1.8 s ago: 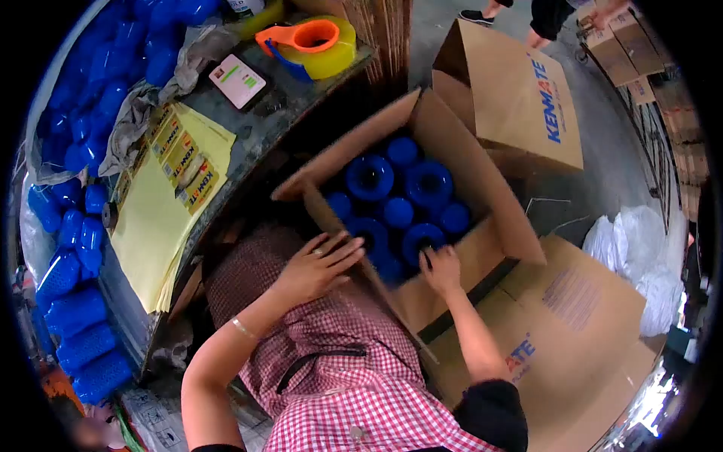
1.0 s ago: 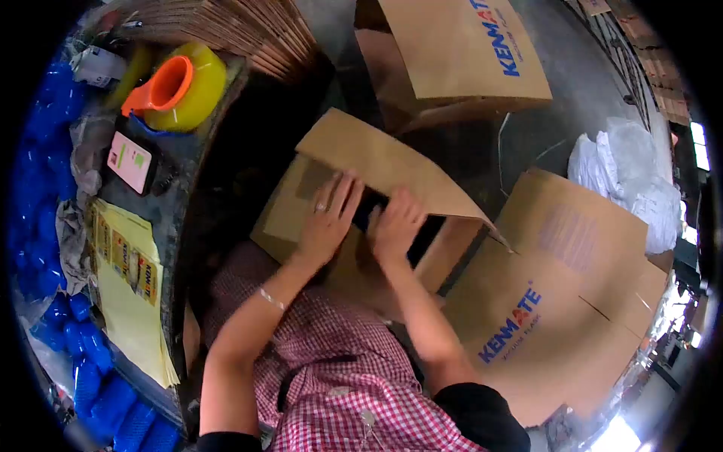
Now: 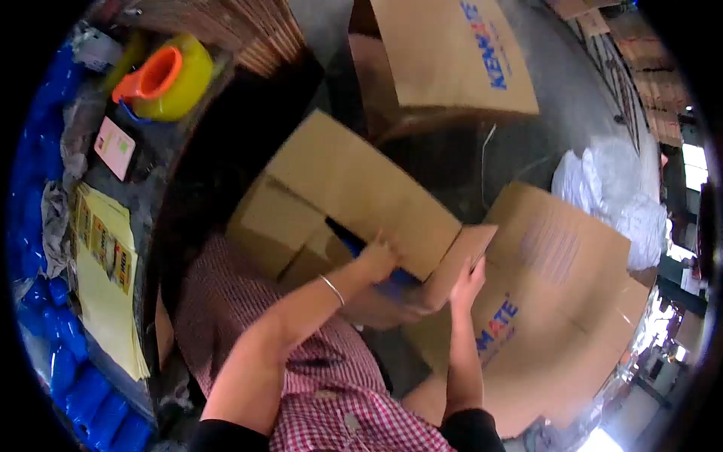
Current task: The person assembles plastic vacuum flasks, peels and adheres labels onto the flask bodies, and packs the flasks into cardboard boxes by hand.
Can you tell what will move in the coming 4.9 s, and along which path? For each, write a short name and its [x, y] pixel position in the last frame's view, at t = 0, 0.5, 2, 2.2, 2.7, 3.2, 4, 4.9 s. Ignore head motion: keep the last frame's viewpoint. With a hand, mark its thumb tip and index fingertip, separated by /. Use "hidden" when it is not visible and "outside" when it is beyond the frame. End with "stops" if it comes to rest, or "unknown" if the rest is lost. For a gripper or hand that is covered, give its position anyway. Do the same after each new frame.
cardboard box filled with flasks: [356, 220] [331, 210] [427, 99] stops
open Kenmate cardboard box: [441, 62] [438, 43] [398, 451] outside [500, 286] [437, 272] [251, 231] [299, 211]
blue flask body: hidden hidden hidden hidden hidden hidden [84, 398] [102, 421]
blue flask cup lid: hidden hidden hidden hidden hidden [76, 379] [70, 345] [104, 390]
left hand: [392, 269]/[403, 262] [377, 294]/[389, 279] [342, 374]/[357, 358] [318, 376]/[331, 364] outside [245, 419]/[244, 412] [66, 340]/[68, 353] [104, 440]/[105, 437]
right hand: [465, 253]/[474, 240] [399, 118]/[422, 127] unknown

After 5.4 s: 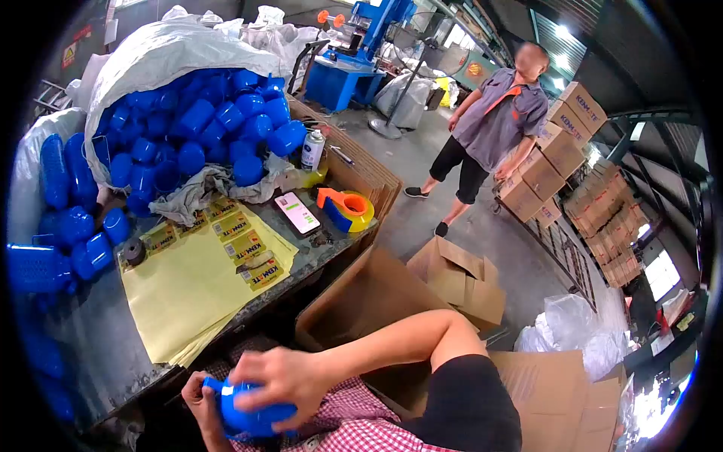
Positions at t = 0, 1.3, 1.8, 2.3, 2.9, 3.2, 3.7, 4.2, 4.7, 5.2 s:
blue flask body: [239, 409] [273, 336] [273, 336] [261, 343] [219, 401] [209, 399] [205, 398] [203, 398] [216, 389] [382, 311]
blue flask cup lid: [269, 409] hidden hidden hidden [245, 449] [244, 443] [241, 434] [239, 424] [264, 419] [421, 347]
yellow Kenmate label: [233, 226] [235, 228] [223, 194] [211, 237] [232, 389] [215, 399] [210, 395] [202, 398] [214, 381] [374, 276]
small metal blade: [253, 262] [237, 239] [233, 243] [238, 245] [245, 247] stops
left hand: [208, 384]/[213, 389] [220, 245]/[223, 233] [210, 205]/[209, 200] [290, 377]/[253, 342] [195, 430]/[188, 425] [194, 410]/[191, 419] [189, 404]/[187, 414] [194, 401]/[169, 403] [231, 399]/[207, 373] [382, 327]/[384, 332]
right hand: [277, 428]/[236, 399] [253, 252]/[238, 234] [245, 247]/[236, 236] [222, 239]/[226, 234] [225, 382]/[227, 379] [217, 386]/[219, 385] [213, 382]/[215, 381] [238, 416]/[229, 366] [252, 421]/[236, 369] [418, 348]/[423, 316]

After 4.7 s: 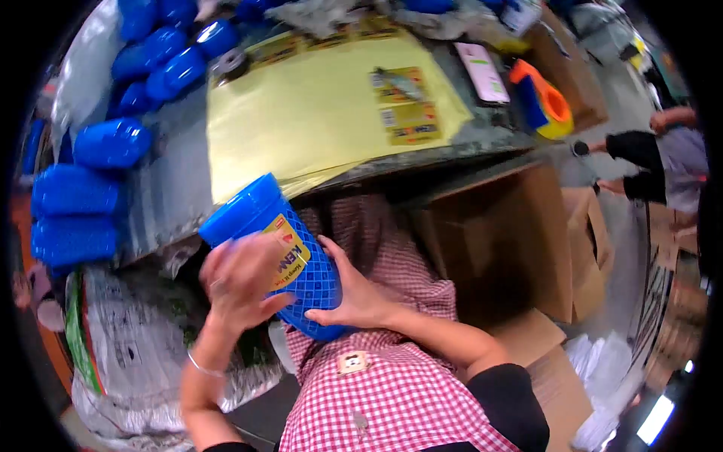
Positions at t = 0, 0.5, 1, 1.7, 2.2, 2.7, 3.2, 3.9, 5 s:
blue flask body: [282, 260] [536, 261] [434, 232] [413, 221] [425, 225] stops
blue flask cup lid: [324, 328] [542, 336] [433, 229] [413, 219] [427, 222] stops
yellow Kenmate label: [285, 251] [552, 217] hidden hidden hidden hidden hidden hidden hidden
small metal blade: [400, 85] [400, 85] [400, 85] [400, 85] [400, 85] [400, 85] [400, 85] [390, 78] [401, 105]
blue flask body: [111, 144] [111, 144] [108, 139] [133, 185] [127, 164] [168, 332] [294, 333] [286, 218] [320, 152]
blue flask cup lid: outside outside outside outside outside [427, 117] [357, 326] [392, 315] hidden
yellow Kenmate label: [400, 86] [400, 86] [400, 86] [400, 86] [400, 86] [400, 86] [400, 86] [400, 86] [384, 12]
left hand: [295, 290]/[276, 244] [521, 277]/[514, 277] [139, 142]/[138, 106] [58, 222]/[36, 198] [58, 168]/[48, 148] [221, 358]/[119, 283] [256, 335]/[282, 288] [334, 300]/[305, 314] [339, 45]/[336, 31]
right hand: [309, 318]/[322, 238] [543, 341]/[574, 311] [441, 207]/[434, 212] [415, 233]/[422, 214] outside [452, 179]/[412, 100] [343, 359]/[289, 299] [393, 83]/[393, 62] [411, 107]/[406, 96]

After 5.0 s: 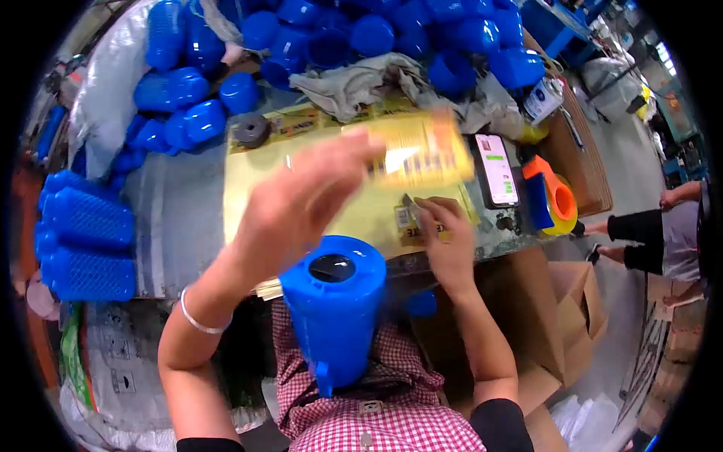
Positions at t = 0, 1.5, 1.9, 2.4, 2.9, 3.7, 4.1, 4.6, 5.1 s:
open Kenmate cardboard box: [503, 328] [503, 328] [503, 328] [503, 328] [503, 351] [495, 337] [505, 355] [469, 408] [469, 408]
small metal blade: [411, 208] [418, 226] stops
blue flask body: [332, 311] [256, 358] [261, 349] [331, 349] [511, 349] [484, 274] [484, 274] [490, 278] [484, 285]
blue flask cup lid: hidden [301, 412] [308, 411] [356, 421] [539, 362] [490, 273] [490, 273] [497, 278] [489, 282]
yellow Kenmate label: [409, 149] [268, 352] [298, 362] [338, 372] hidden hidden hidden hidden hidden
left hand: [358, 188]/[357, 175] [251, 362]/[231, 356] [298, 381]/[299, 338] [295, 381]/[308, 364] [458, 333]/[449, 307] [421, 308]/[416, 286] [444, 295]/[435, 275] [404, 334]/[411, 330] [370, 353]/[376, 345]
right hand: [420, 220]/[418, 206] [300, 335]/[309, 328] [289, 398]/[301, 327] [364, 429]/[379, 351] [526, 373]/[556, 356] [521, 279]/[537, 269] [545, 324]/[553, 318] [488, 286]/[509, 262] [486, 282]/[500, 267]

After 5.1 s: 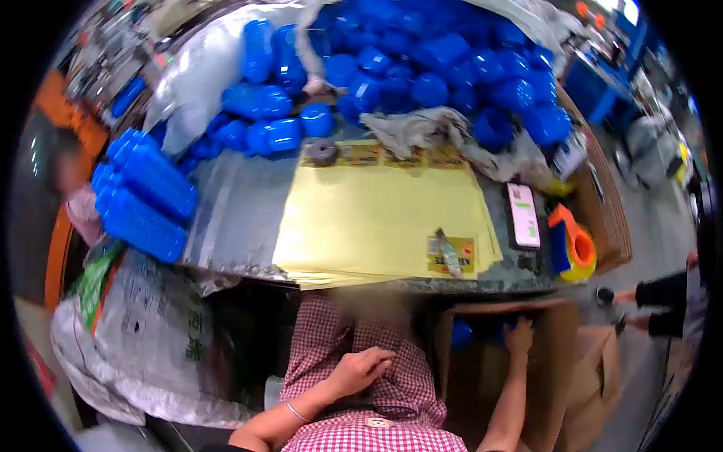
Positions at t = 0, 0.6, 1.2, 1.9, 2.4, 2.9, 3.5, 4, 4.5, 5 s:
small metal blade: [447, 253] [447, 253] [447, 253] [447, 253] [447, 253] [447, 253] [443, 252] [447, 239] [451, 228] [454, 218]
yellow Kenmate label: [451, 254] [451, 254] [451, 254] [451, 254] [451, 254] [451, 254] [451, 254] [457, 255] [444, 281] [428, 311]
blue flask body: [141, 223] [134, 225] [149, 219] [238, 340] [307, 398] [337, 391] [315, 313] [346, 336] stops
blue flask cup lid: [285, 134] [285, 134] [281, 136] [413, 359] [344, 411] [363, 424] [377, 412] hidden hidden hidden
left hand: [382, 359]/[390, 353] [127, 213]/[108, 205] [107, 187]/[96, 206] [195, 383]/[157, 334] [324, 436]/[295, 370] [334, 366]/[339, 355] [324, 395]/[295, 395] [422, 282]/[416, 264] [450, 293]/[462, 280] [338, 384]/[316, 350]
right hand: [505, 328]/[521, 316] [296, 223]/[287, 191] [285, 153]/[266, 119] [402, 386]/[422, 328] [324, 439]/[342, 369] [351, 436]/[336, 416] [432, 284]/[445, 273] [451, 218]/[458, 221] [452, 221]/[449, 219] [404, 349]/[414, 342]

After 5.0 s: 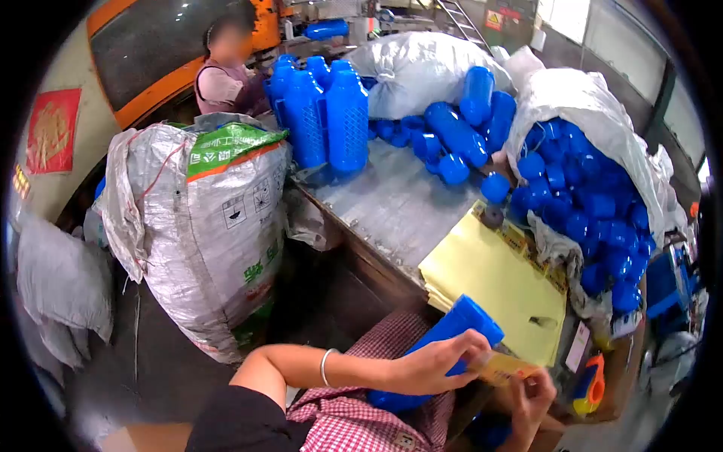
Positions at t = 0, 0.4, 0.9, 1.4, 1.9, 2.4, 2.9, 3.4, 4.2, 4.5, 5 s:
yellow Kenmate label: [506, 370] [502, 355] [413, 350] [409, 344] [409, 344] [410, 326] [404, 346] hidden hidden hidden hidden
blue flask body: [438, 353] [406, 351] [412, 332] [409, 333] [409, 335] [398, 329] [421, 339] outside hidden hidden hidden
blue flask cup lid: hidden [367, 406] [393, 367] [396, 372] hidden hidden hidden hidden hidden hidden hidden
blue flask body: [347, 119] [347, 119] [347, 119] [347, 119] [347, 119] [347, 119] [347, 119] [347, 119] [347, 119] [361, 120] [459, 369]
blue flask cup lid: [495, 188] [495, 188] [495, 188] [495, 188] [495, 188] [495, 188] [495, 188] [495, 188] [495, 188] [493, 182] [422, 325]
left hand: [473, 381]/[485, 348] [368, 347]/[382, 329] [400, 324]/[390, 323] [404, 322]/[392, 321] [404, 326]/[386, 322] [411, 360]/[434, 338] [387, 325]/[394, 320] outside [389, 103]/[374, 84] [384, 99]/[375, 84] [413, 346]/[435, 304]
right hand: [513, 378]/[521, 376] [511, 360]/[514, 359] [436, 340]/[436, 341] [437, 337]/[436, 338] [435, 340]/[438, 337] [379, 375]/[432, 348] [402, 398]/[458, 370] outside [520, 256]/[528, 241] [482, 191]/[493, 170] [474, 373]/[498, 306]

